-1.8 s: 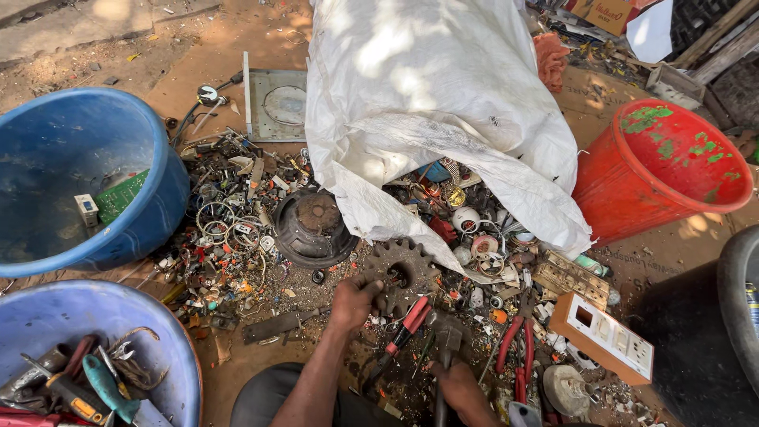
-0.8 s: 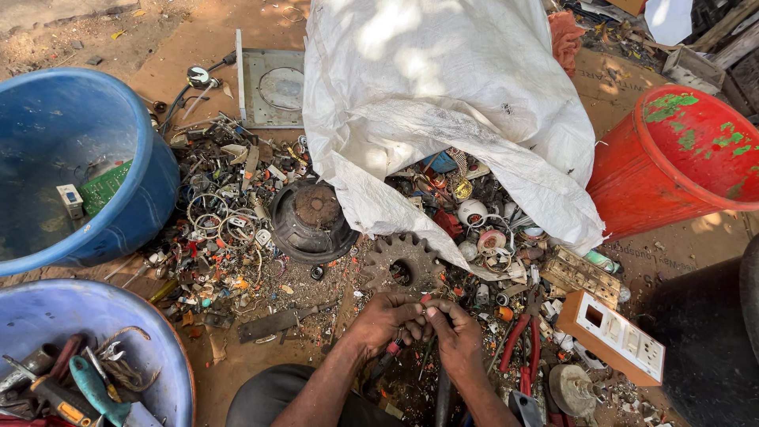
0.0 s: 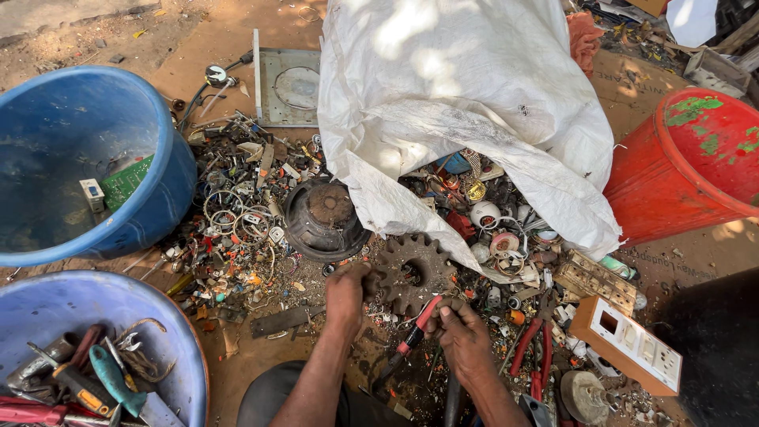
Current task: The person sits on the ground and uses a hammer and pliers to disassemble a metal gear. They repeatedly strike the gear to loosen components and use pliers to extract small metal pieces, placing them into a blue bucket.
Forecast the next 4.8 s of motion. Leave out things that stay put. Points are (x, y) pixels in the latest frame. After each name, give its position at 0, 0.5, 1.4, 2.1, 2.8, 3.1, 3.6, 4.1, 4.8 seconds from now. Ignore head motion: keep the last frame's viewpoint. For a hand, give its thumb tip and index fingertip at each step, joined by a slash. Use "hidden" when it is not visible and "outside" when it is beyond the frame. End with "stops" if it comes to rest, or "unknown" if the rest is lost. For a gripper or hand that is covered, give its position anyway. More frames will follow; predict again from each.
metal hammer: (453, 394) (453, 394) (453, 394) (453, 394) (453, 394) (453, 394) (465, 378) (473, 364) (451, 320)
small orange plastic component: (517, 317) (517, 317) (517, 317) (517, 317) (501, 311) (495, 308) (415, 297) (407, 285) (407, 290)
small metal scrap piece: (436, 304) (433, 312) (415, 344) hidden hidden hidden hidden hidden hidden
left hand: (371, 271)/(379, 272) (393, 282)/(389, 276) (392, 316)/(425, 322) (365, 284)/(370, 283) (385, 287)/(380, 281) (407, 294)/(408, 284) (414, 310)/(410, 287) (400, 297)/(396, 278) (391, 298)/(384, 257)
right hand: (443, 310)/(437, 308) (435, 314)/(428, 314) (439, 325)/(411, 321) outside (526, 319)/(524, 315) (493, 324)/(496, 301) (451, 347)/(468, 329) (465, 346)/(463, 346) (443, 338)/(452, 312)

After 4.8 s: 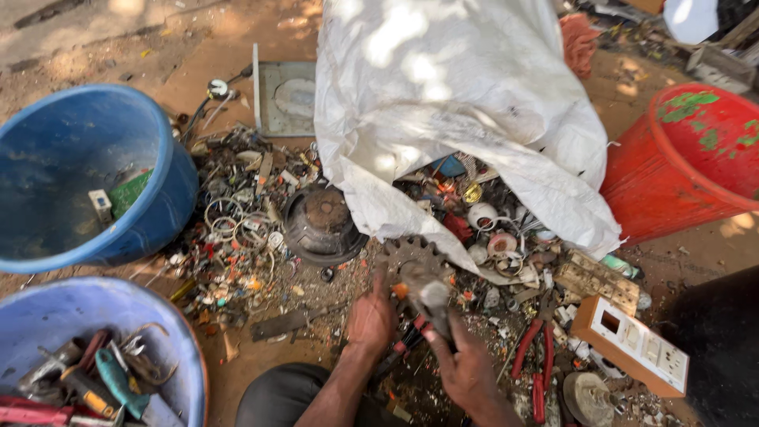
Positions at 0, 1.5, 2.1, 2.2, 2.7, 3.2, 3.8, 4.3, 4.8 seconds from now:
metal hammer: (438, 317) (438, 310) (446, 318) (454, 326) (446, 357) (425, 368) stops
small orange plastic component: (400, 291) (399, 288) (396, 287) (395, 286) (408, 306) (435, 338) (419, 330) (411, 336) (419, 335)
left hand: (384, 299)/(377, 258) (378, 300)/(378, 259) (375, 298)/(384, 284) (375, 299)/(386, 288) (395, 313)/(403, 301) (431, 347)/(431, 330) (420, 325)/(431, 320) (407, 313)/(418, 323) (406, 312)/(422, 309)
right hand: (433, 336)/(442, 311) (435, 331)/(439, 314) (441, 332)/(436, 326) (450, 331)/(443, 330) (441, 366)/(448, 367) (443, 341)/(441, 326) (434, 342)/(424, 330) (415, 377)/(409, 357) (422, 359)/(419, 351)

